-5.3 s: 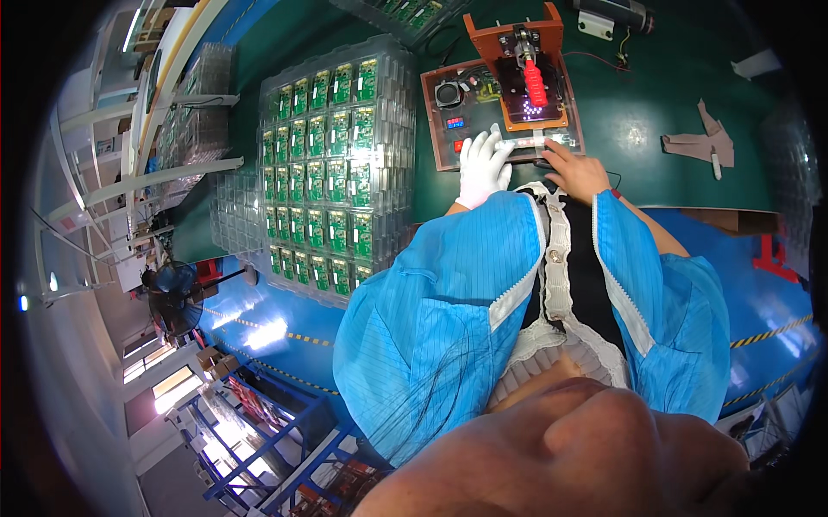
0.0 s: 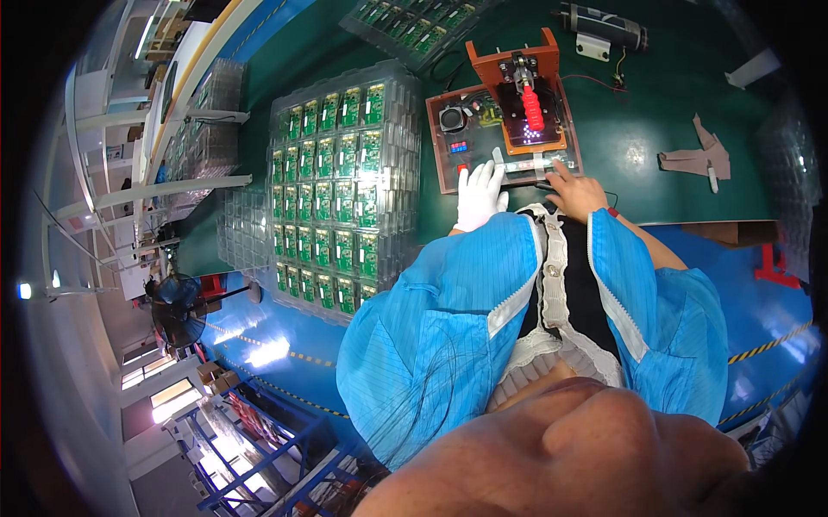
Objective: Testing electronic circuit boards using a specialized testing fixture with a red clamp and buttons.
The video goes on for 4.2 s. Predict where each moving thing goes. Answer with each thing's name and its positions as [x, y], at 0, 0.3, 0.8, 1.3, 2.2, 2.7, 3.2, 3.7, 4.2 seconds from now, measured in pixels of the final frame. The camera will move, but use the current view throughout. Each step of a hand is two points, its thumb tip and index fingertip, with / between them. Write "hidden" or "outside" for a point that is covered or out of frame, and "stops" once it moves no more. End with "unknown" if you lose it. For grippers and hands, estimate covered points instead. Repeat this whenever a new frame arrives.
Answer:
black handheld controller with cable: hidden [552, 177] [571, 179] stops
right hand: [554, 196]/[551, 175] [552, 189]/[553, 169] [567, 162]/[556, 165] [582, 155]/[559, 166] [579, 157]/[563, 174] unknown

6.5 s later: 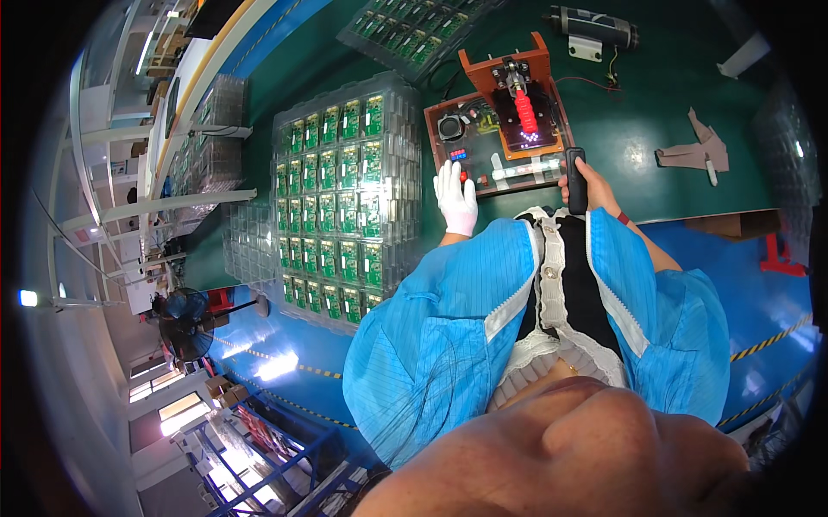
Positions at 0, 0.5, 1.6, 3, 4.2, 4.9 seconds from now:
black handheld controller with cable: [577, 180] [574, 181] [575, 178] [580, 157] [584, 173] [536, 135]
right hand: [578, 160]/[563, 162] [574, 161]/[560, 165] [576, 160]/[563, 161] [579, 175]/[573, 146] [581, 181]/[575, 160] [522, 103]/[511, 87]

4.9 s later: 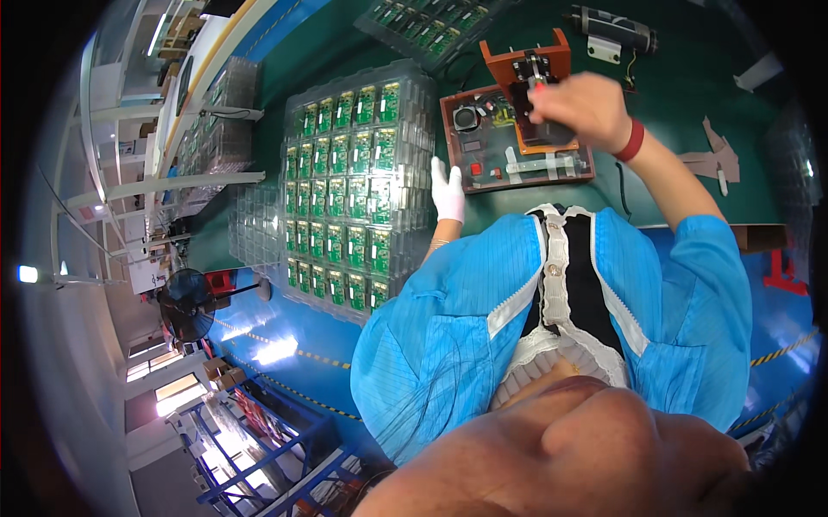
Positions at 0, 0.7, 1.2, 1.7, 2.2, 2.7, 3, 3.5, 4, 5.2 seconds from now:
black handheld controller with cable: [556, 129] outside outside outside outside outside outside outside outside [443, 163]
red-handled toggle clamp: [538, 96] [533, 14] [533, 11] [537, 9] [552, 13] [565, 20] [566, 18] [553, 5] [538, 7] [524, 18]
green circuit board: hidden hidden [558, 135] [411, 127] [289, 143] [291, 113] [295, 121] [295, 121] hidden [295, 122]
left hand: [456, 167]/[437, 154] [542, 151]/[545, 139] [543, 151]/[550, 142] [500, 157]/[516, 146] [292, 163]/[285, 150] [287, 125]/[283, 117] [294, 139]/[290, 131] [289, 284]/[284, 285] [340, 296]/[332, 305] [329, 303]/[326, 305]
right hand: [545, 96]/[535, 79] outside outside outside outside [558, 5]/outside [559, 2]/outside outside outside [429, 175]/[433, 168]

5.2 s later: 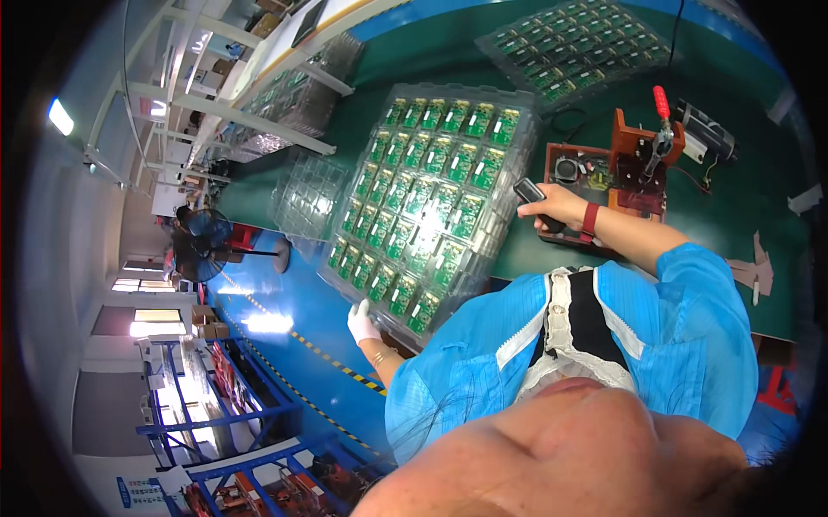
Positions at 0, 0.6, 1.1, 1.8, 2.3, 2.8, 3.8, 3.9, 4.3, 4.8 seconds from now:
black handheld controller with cable: [538, 204] [511, 173] [476, 138] [526, 35] [609, 27] [651, 61] [632, 67] [632, 61] [575, 59] [486, 151]
clear tray of circuit boards: [420, 200] [409, 195] [381, 170] [415, 93] [514, 54] [560, 68] [565, 64] [564, 58] [569, 49] [569, 49]
left hand: [364, 302]/[357, 303] [336, 299]/[322, 296] [318, 291]/[303, 285] [348, 148]/[343, 143] [432, 57]/[431, 53] [493, 65]/[488, 57] [512, 93]/[513, 80] [511, 91]/[513, 80] [502, 82]/[504, 74] [439, 140]/[437, 128]
right hand: [523, 211]/[526, 206] [494, 168]/[497, 167] [457, 138]/[460, 133] [508, 27]/[511, 32] [602, 5]/[603, 9] [644, 40]/[649, 51] [622, 65]/[627, 71] [620, 59]/[625, 65] [587, 69]/[589, 67] [508, 157]/[495, 147]

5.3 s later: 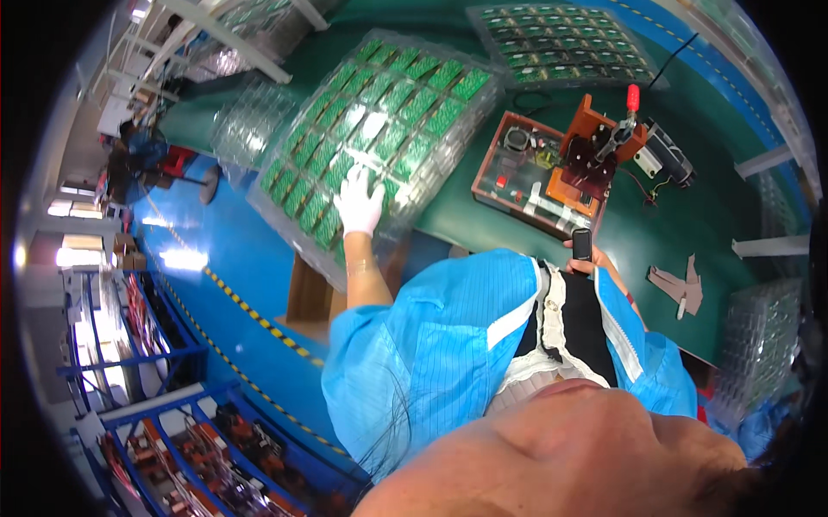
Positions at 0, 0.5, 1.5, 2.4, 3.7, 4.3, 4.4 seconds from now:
black handheld controller with cable: [582, 247] [592, 258] [589, 259] hidden hidden [604, 210] [616, 223]
red-handled toggle clamp: [633, 100] [633, 100] [633, 100] [633, 100] [620, 106] [602, 169] [597, 171]
green circuit board: [367, 178] [353, 198] [450, 171] [569, 197] [569, 199] hidden hidden
left hand: [376, 191]/[359, 173] [362, 201]/[345, 186] [441, 176]/[441, 153] [553, 198]/[565, 188] [502, 188]/[506, 185] [484, 180]/[479, 158] [484, 183]/[478, 158]
right hand: [565, 263]/[559, 243] [577, 264]/[582, 242] [585, 252]/[586, 241] unknown

